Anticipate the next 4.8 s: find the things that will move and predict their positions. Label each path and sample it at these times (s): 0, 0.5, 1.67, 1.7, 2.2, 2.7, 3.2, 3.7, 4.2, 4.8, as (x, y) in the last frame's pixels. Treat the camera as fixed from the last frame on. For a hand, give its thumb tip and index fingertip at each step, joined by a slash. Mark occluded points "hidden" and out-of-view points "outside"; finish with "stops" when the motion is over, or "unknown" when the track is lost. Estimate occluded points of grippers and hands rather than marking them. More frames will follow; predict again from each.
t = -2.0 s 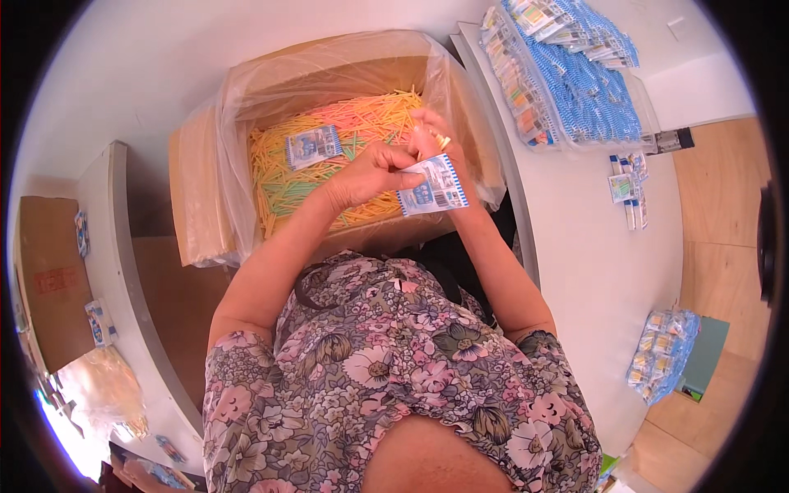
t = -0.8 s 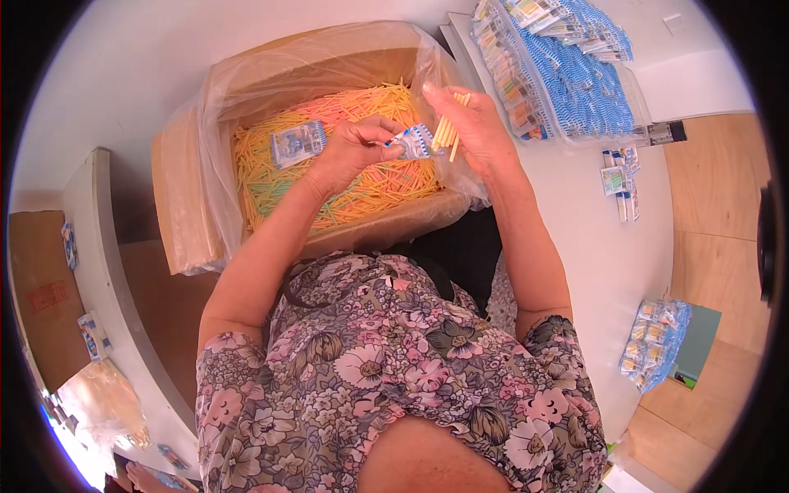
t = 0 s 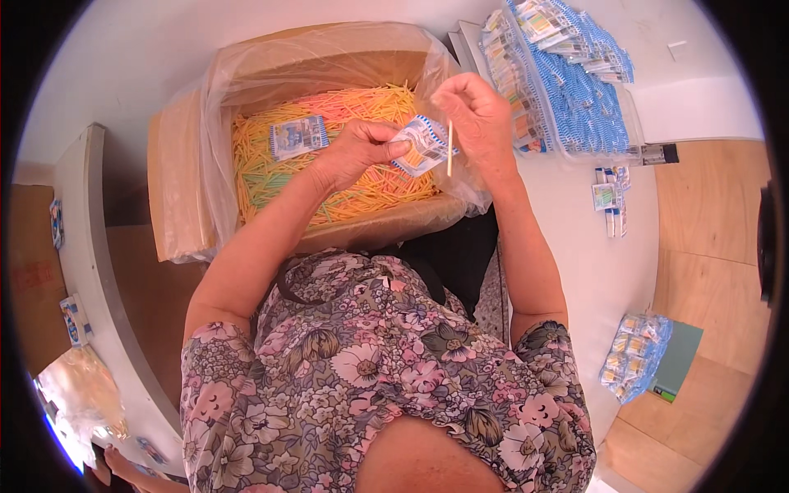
blue and white plastic packet: (420, 145) (389, 96) (416, 166) (415, 165) (412, 154) (412, 178) (396, 124) (405, 130) (412, 130) (405, 121)
bunch of yellow sticks: (417, 154) (386, 108) (408, 173) (406, 173) (404, 165) (402, 179) (388, 132) hidden hidden (398, 134)
small bunch of yellow sticks: hidden hidden (427, 112) (433, 107) (418, 120) (419, 130) (413, 177) (446, 125) (453, 111) hidden
left hand: (407, 147)/(415, 145) (379, 103)/(389, 102) (406, 161)/(412, 161) (405, 159)/(411, 159) (402, 149)/(408, 148) (408, 163)/(408, 162) (384, 127)/(393, 128) (391, 133)/(396, 128) (394, 133)/(399, 129) (390, 121)/(400, 127)
right hand: (433, 95)/(437, 102) (420, 136)/(430, 138) (425, 113)/(424, 117) (432, 110)/(429, 114) (415, 143)/(411, 134) (403, 138)/(411, 140) (401, 180)/(414, 182) (442, 88)/(456, 114) (442, 83)/(461, 94) (435, 96)/(437, 84)

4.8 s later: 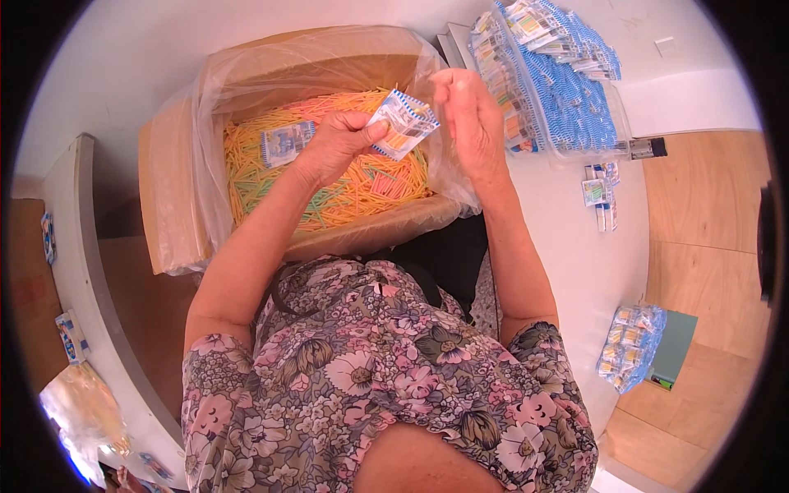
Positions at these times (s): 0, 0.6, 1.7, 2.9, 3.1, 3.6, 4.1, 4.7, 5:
blue and white plastic packet: (402, 124) (575, 207) hidden (591, 194) stops
blue and white plastic packet: (286, 144) hidden (289, 142) (323, 110) (323, 109) (348, 162) (367, 185) (370, 185) (359, 194)
bunch of yellow sticks: (394, 138) (569, 205) hidden hidden hidden hidden hidden hidden hidden
bunch of pink sticks: (390, 186) (390, 186) (390, 186) (383, 175) (382, 173) (395, 136) (370, 140) (380, 133) (384, 136)
left hand: (387, 125)/(396, 131) (347, 120)/(351, 119) (281, 126)/(277, 120) (329, 108)/(332, 108) (331, 108)/(335, 108) (354, 160)/(360, 157) (371, 180)/(377, 175) (369, 182)/(376, 176) (360, 196)/(367, 194)
right hand: (432, 100)/(434, 89) (577, 205)/(585, 196) (575, 200)/(584, 190) (391, 180)/(385, 177) (392, 183)/(384, 179) (391, 150)/(396, 153) (373, 135)/(371, 139) (372, 121)/(383, 133) (386, 181)/(392, 180)

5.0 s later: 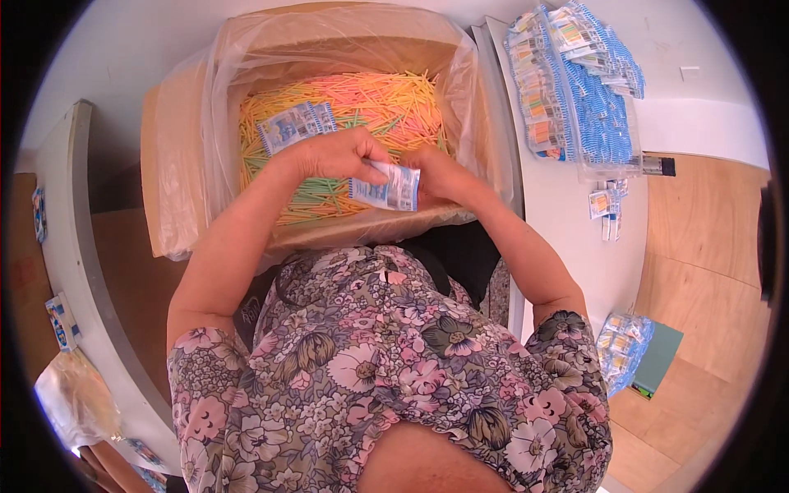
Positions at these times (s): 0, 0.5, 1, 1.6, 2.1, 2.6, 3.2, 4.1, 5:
blue and white plastic packet: (386, 186) (393, 188) (406, 187) (392, 131) (402, 140) (402, 146) (603, 208) (596, 208) (596, 208)
blue and white plastic packet: (288, 127) (288, 127) (288, 127) (288, 127) (288, 127) (288, 127) (288, 127) (307, 112) (338, 64)
bunch of pink sticks: (415, 127) (421, 131) (407, 131) (459, 135) (436, 122) (547, 178) (598, 214) stops
left hand: (380, 186)/(386, 184) (387, 185)/(389, 184) (396, 180)/(403, 177) (384, 134)/(388, 127) (390, 144)/(398, 136) (385, 134)/(388, 138) (292, 125)/(290, 99) (317, 97)/(311, 92) (329, 60)/(322, 61)
right hand: (404, 170)/(410, 169) (403, 136)/(412, 148) (397, 133)/(407, 145) (454, 103)/(462, 121) (422, 94)/(438, 112) (423, 147)/(433, 138) (607, 208)/(620, 205) (360, 109)/(360, 86) (328, 175)/(329, 173)

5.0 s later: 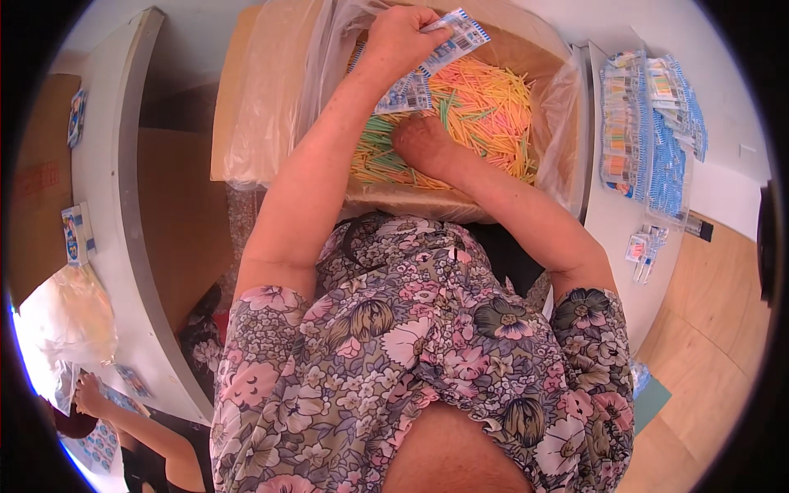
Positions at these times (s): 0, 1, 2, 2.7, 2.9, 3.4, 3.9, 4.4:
blue and white plastic packet: (451, 39) (439, 44) (480, 118) (482, 138) (468, 130) (481, 106) (490, 117) (503, 131)
bunch of green sticks: hidden (473, 75) (491, 75) (486, 107) (499, 94) (535, 124) (520, 105) (498, 136)
left hand: (451, 34)/(441, 32) (445, 36)/(444, 37) (494, 109)/(499, 106) (487, 130)/(487, 127) (486, 126)/(491, 126) (484, 106)/(487, 108) (493, 117)/(498, 117) (468, 92)/(467, 94)
right hand: (408, 143)/(409, 141) (464, 50)/(453, 57) (487, 111)/(525, 62) (498, 86)/(499, 85) (492, 80)/(496, 92) (547, 90)/(551, 104) (529, 83)/(535, 100) (531, 147)/(541, 136)

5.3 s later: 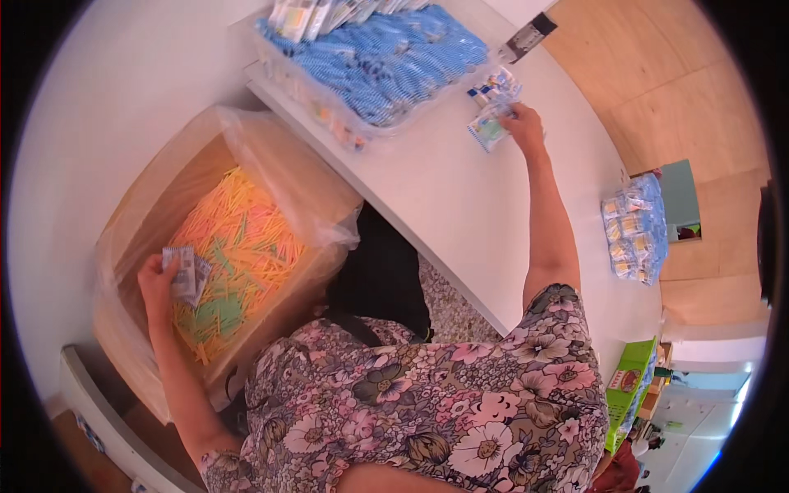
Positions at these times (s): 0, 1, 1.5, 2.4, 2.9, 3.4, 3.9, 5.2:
blue and white plastic packet: (179, 270) (163, 240) (154, 239) (141, 238) (140, 238) (140, 238) (143, 235) (208, 285)
bunch of yellow sticks: hidden hidden hidden hidden (225, 185) (245, 196) (235, 185) (220, 210)
left hand: (176, 257)/(175, 255) (170, 231)/(174, 228) unknown
right hand: (508, 116)/(513, 110) (223, 192)/(225, 188) (247, 186)/(245, 183) (235, 207)/(234, 200) (237, 190)/(239, 187) (227, 194)/(230, 199) (217, 185)/(222, 188) (202, 230)/(199, 229)

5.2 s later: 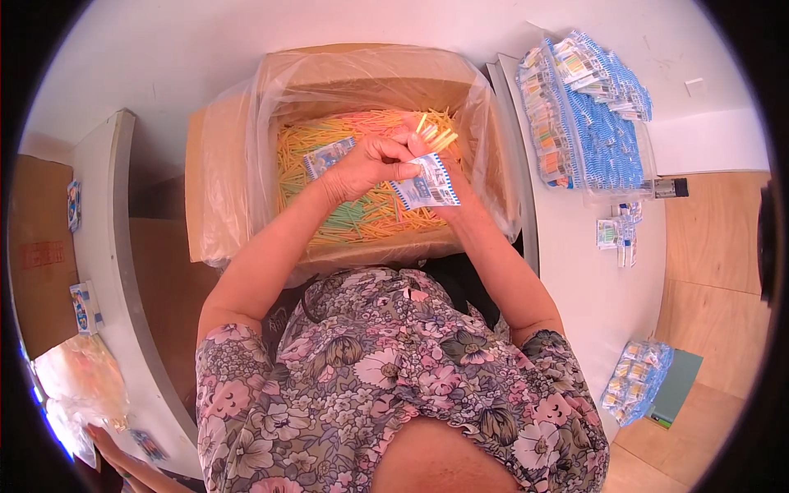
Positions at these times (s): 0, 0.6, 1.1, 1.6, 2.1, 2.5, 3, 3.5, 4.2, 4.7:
blue and white plastic packet: (425, 182) (424, 194) (395, 213) (416, 155) (418, 158) (417, 153) (416, 147) (411, 141) (422, 146) (427, 147)
bunch of yellow sticks: (436, 136) (437, 144) (433, 213) (466, 159) (458, 150) (463, 140) (451, 132) (448, 157) (456, 130) (455, 126)
left hand: (415, 174)/(421, 173) (417, 183)/(418, 181) (397, 204)/(392, 204) (399, 151)/(400, 152) (405, 153)/(410, 149) (401, 150)/(405, 144) (400, 143)/(403, 140) (406, 133)/(417, 131) (406, 147)/(411, 141) (408, 148)/(413, 143)
right hand: (415, 136)/(396, 132) (417, 137)/(424, 144) (423, 197)/(434, 202) (454, 137)/(455, 145) (443, 125)/(446, 135) (447, 118)/(451, 134) (437, 112)/(446, 127) (429, 148)/(435, 158) (440, 105)/(447, 121) (437, 108)/(453, 124)

